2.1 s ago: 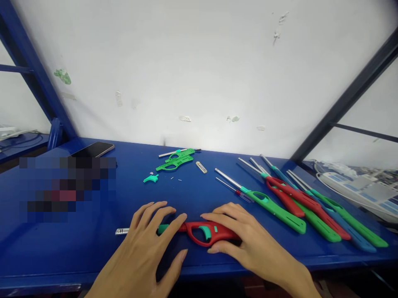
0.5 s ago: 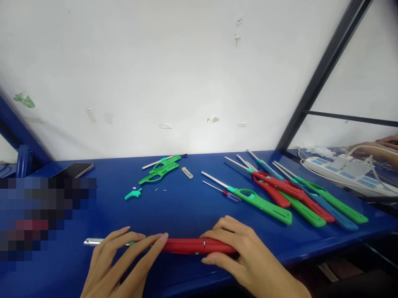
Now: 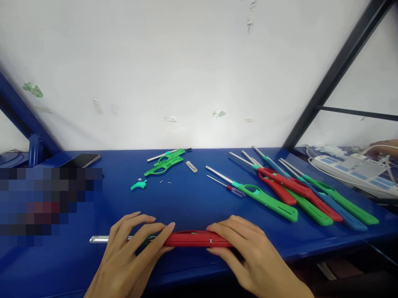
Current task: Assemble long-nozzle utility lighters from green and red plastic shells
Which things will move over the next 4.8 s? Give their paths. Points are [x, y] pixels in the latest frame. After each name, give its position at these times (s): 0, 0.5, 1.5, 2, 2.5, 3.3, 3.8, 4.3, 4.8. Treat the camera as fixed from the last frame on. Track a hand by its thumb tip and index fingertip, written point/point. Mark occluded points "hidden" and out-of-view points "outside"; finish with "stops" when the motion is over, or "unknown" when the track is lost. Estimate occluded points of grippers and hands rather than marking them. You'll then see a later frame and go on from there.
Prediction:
red long-nozzle lighter: [175, 239] [187, 231] [182, 245] [187, 255] [234, 199] hidden hidden [182, 228] [174, 228]
left hand: [158, 239]/[174, 224] [157, 229]/[160, 203] [142, 251]/[174, 238] [158, 255]/[186, 236] [158, 238]/[174, 212] [161, 237]/[172, 220] [161, 238]/[172, 221] [158, 249]/[180, 240] [169, 241]/[181, 221]
right hand: [214, 247]/[207, 231] [216, 240]/[208, 230] [215, 257]/[204, 236] [215, 290]/[193, 255] [240, 224]/[238, 192] unknown

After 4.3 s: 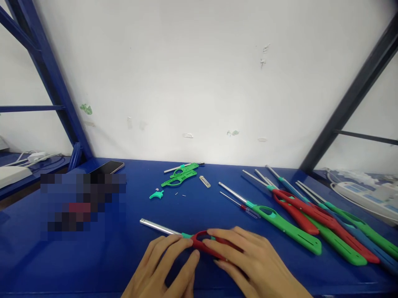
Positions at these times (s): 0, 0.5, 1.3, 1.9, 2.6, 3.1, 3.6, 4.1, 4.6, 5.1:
red long-nozzle lighter: [200, 241] [192, 240] [190, 240] [192, 241] [192, 241] [193, 241] [193, 241] [192, 241] [193, 241] [189, 248]
small red-handled screwdriver: [241, 207] [241, 206] [196, 184] [199, 183] [196, 205] [196, 202] [208, 194] [213, 187] [266, 228] [265, 235]
tiny silver screw: [183, 195] [183, 195] [184, 195] [190, 206] [187, 216] [187, 218] [195, 220] [203, 198] [218, 201] [232, 205]
left hand: [180, 259]/[199, 253] [188, 253]/[198, 234] [187, 256]/[195, 238] [188, 257]/[197, 237] [188, 255]/[197, 237] [188, 256]/[197, 238] [187, 256]/[199, 238] [186, 256]/[198, 237] [186, 257]/[197, 237] [193, 261]/[192, 243]
right hand: [222, 260]/[204, 243] [245, 208]/[246, 210] [186, 193]/[193, 192] [186, 194]/[192, 197] [186, 213]/[189, 216] [185, 216]/[190, 217] [196, 213]/[197, 209] [201, 196]/[207, 202] [243, 227]/[247, 239] [243, 234]/[246, 234]

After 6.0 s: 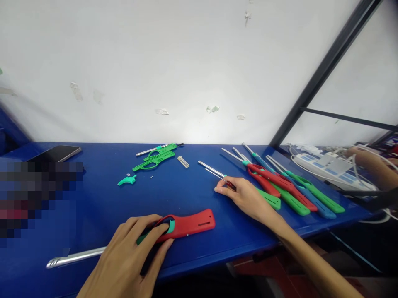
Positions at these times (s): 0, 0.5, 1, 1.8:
small red-handled screwdriver: [225, 180] [220, 199] [218, 214] [215, 212]
tiny silver screw: [215, 190] [212, 208] [211, 219] hidden
left hand: [168, 243]/[171, 225] [167, 242]/[170, 223] [165, 244]/[171, 225] [164, 245]/[174, 233]
right hand: [215, 185]/[219, 192] [212, 205]/[214, 212] [211, 218]/[212, 220] [217, 212]/[207, 216]

